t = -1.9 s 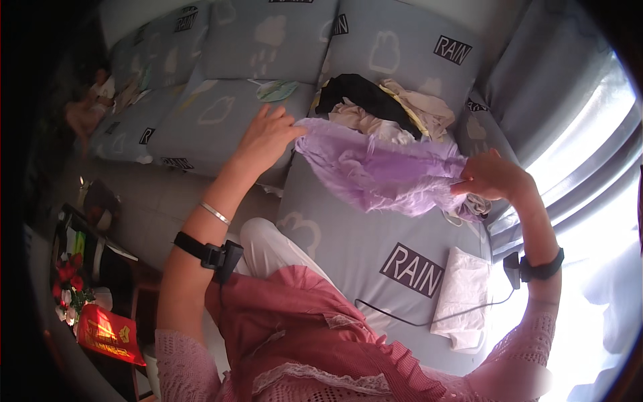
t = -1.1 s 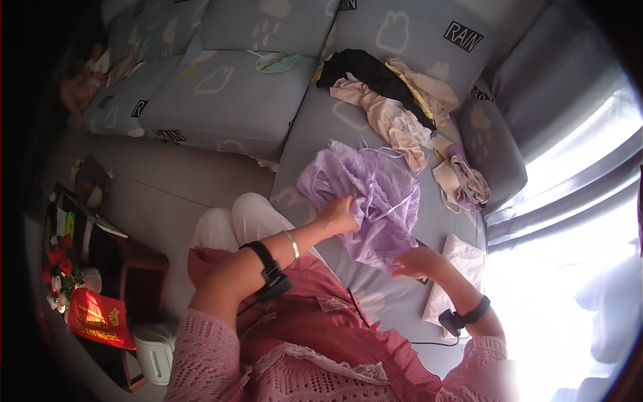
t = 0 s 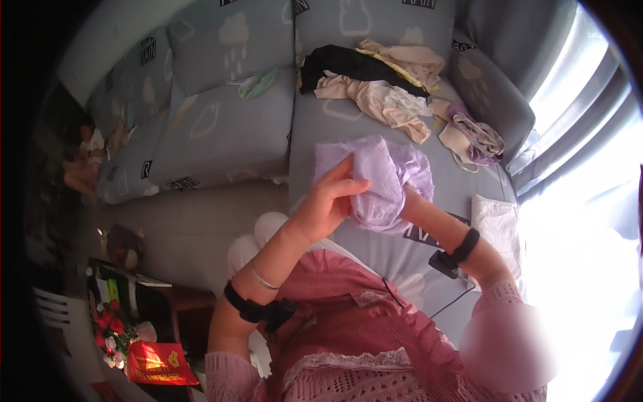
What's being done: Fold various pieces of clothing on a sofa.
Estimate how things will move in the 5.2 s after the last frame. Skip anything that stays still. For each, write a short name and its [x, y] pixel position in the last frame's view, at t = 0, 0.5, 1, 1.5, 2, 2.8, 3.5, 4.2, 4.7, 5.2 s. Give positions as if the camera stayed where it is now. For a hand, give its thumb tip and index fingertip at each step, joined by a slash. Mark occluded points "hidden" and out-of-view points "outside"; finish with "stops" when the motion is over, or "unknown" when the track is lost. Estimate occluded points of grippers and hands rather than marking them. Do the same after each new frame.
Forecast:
lilac textured blouse: [380, 183] [404, 130] [414, 168] [377, 118] [302, 59] [361, 93] [369, 101] [332, 67] [368, 58] [503, 135]
left hand: [358, 178]/[366, 151] [340, 102]/[350, 74] [371, 155]/[372, 128] [293, 39]/[295, 26] unknown
right hand: [371, 200]/[358, 185] [449, 136]/[444, 125] [444, 187]/[437, 172] [430, 140]/[420, 102] outside unknown

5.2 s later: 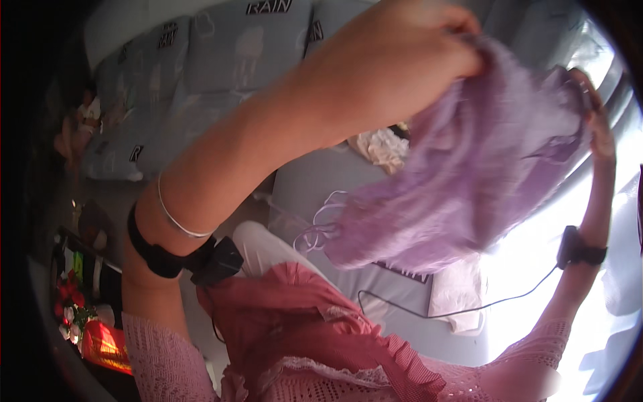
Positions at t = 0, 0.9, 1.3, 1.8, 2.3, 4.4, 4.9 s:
lilac textured blouse: [467, 171] [351, 226] [374, 230] [365, 230] [354, 227] [298, 251] [298, 251]
left hand: [461, 62]/[472, 56] [300, 234]/[317, 224] [313, 241]/[328, 225] [309, 200]/[305, 197] [316, 207]/[313, 201] [301, 214]/[297, 215] [230, 220]/[225, 217]
right hand: [586, 110]/[568, 63] [362, 220]/[359, 201] [435, 277]/[446, 281] [461, 251]/[469, 249] [407, 228]/[406, 223] [367, 286]/[363, 284] [363, 283]/[355, 277]

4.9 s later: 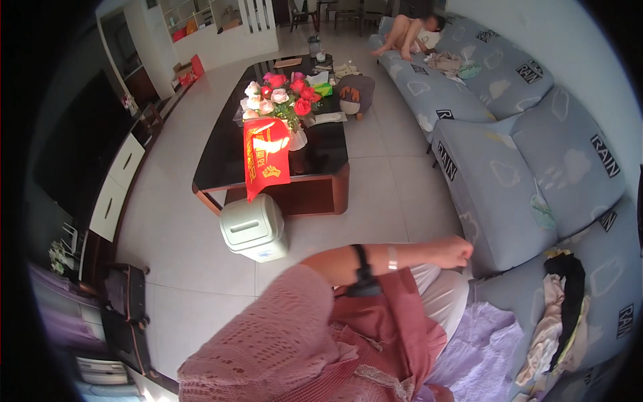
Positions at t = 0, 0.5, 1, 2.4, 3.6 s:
left hand: [464, 265]/[464, 258] [226, 122]/[227, 121] [257, 142]/[255, 136] [517, 390]/[534, 373] [308, 160]/[301, 158]
right hand: [424, 392]/[427, 383] [424, 325]/[424, 319] [424, 308]/[423, 307] outside outside

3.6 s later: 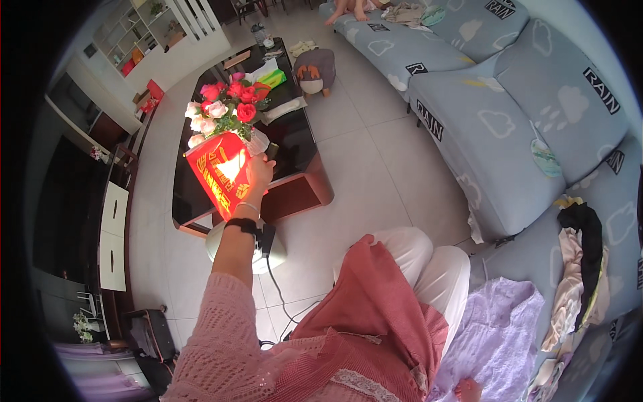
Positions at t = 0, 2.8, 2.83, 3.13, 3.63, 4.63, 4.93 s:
lilac textured blouse: [492, 342] [485, 361] [485, 361] [490, 361] [502, 340] [504, 346] [503, 346]
left hand: [275, 163]/[267, 163] [541, 287]/[532, 276] [541, 290]/[533, 278] [539, 284]/[540, 280] [525, 260]/[527, 242] [496, 268]/[493, 258] [496, 262]/[494, 260]
right hand: [456, 388]/[458, 383] outside outside outside [531, 387]/[543, 389] [494, 398]/[497, 385] outside

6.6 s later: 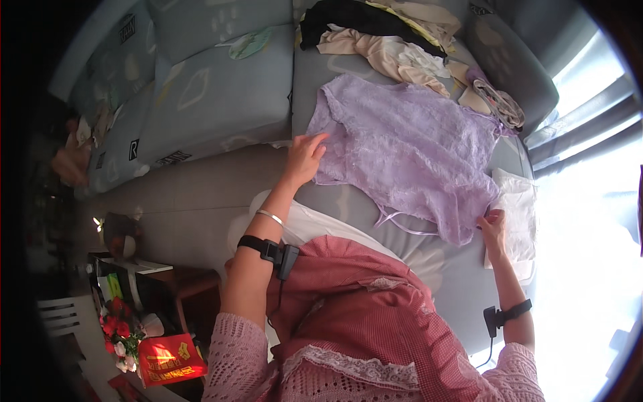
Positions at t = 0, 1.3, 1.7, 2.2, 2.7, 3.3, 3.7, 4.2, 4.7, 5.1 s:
lilac textured blouse: [407, 153] [409, 156] [409, 150] [408, 148] [410, 155] [404, 171] stops
left hand: [324, 149]/[326, 136] [329, 179]/[322, 145] [325, 175]/[327, 165] [312, 166]/[302, 149] [293, 154]/[290, 140] [291, 174]/[290, 165] [295, 189]/[294, 177] [300, 190]/[296, 178] [304, 184]/[299, 178] [307, 181]/[303, 167]
right hand: [481, 217]/[487, 214] [483, 226]/[475, 218] [467, 211]/[466, 192] [441, 218]/[448, 210] [470, 235]/[469, 231] [436, 279]/[438, 273] [461, 236]/[466, 243] [469, 250]/[472, 253] [485, 146]/[485, 140] [497, 127]/[498, 127]

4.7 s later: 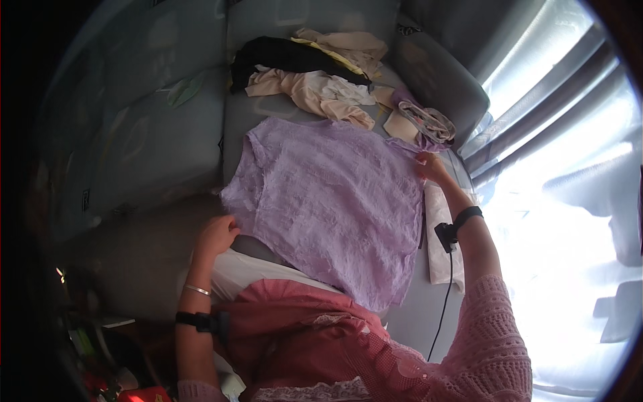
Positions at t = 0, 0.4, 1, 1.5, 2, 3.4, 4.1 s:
lilac textured blouse: [332, 206] [335, 205] [331, 200] [328, 201] [317, 200] [324, 210] [325, 206]
left hand: [238, 232]/[233, 226] [240, 228]/[236, 215] [231, 199]/[222, 195] [243, 198]/[229, 197] [235, 184]/[227, 191] [269, 172]/[270, 160] [262, 171]/[261, 170]
right hand: [416, 166]/[416, 160] [427, 145]/[428, 144] [403, 126]/[404, 123] [350, 129]/[344, 124] [324, 109]/[323, 107] [266, 139]/[271, 133] [265, 144]/[269, 137]

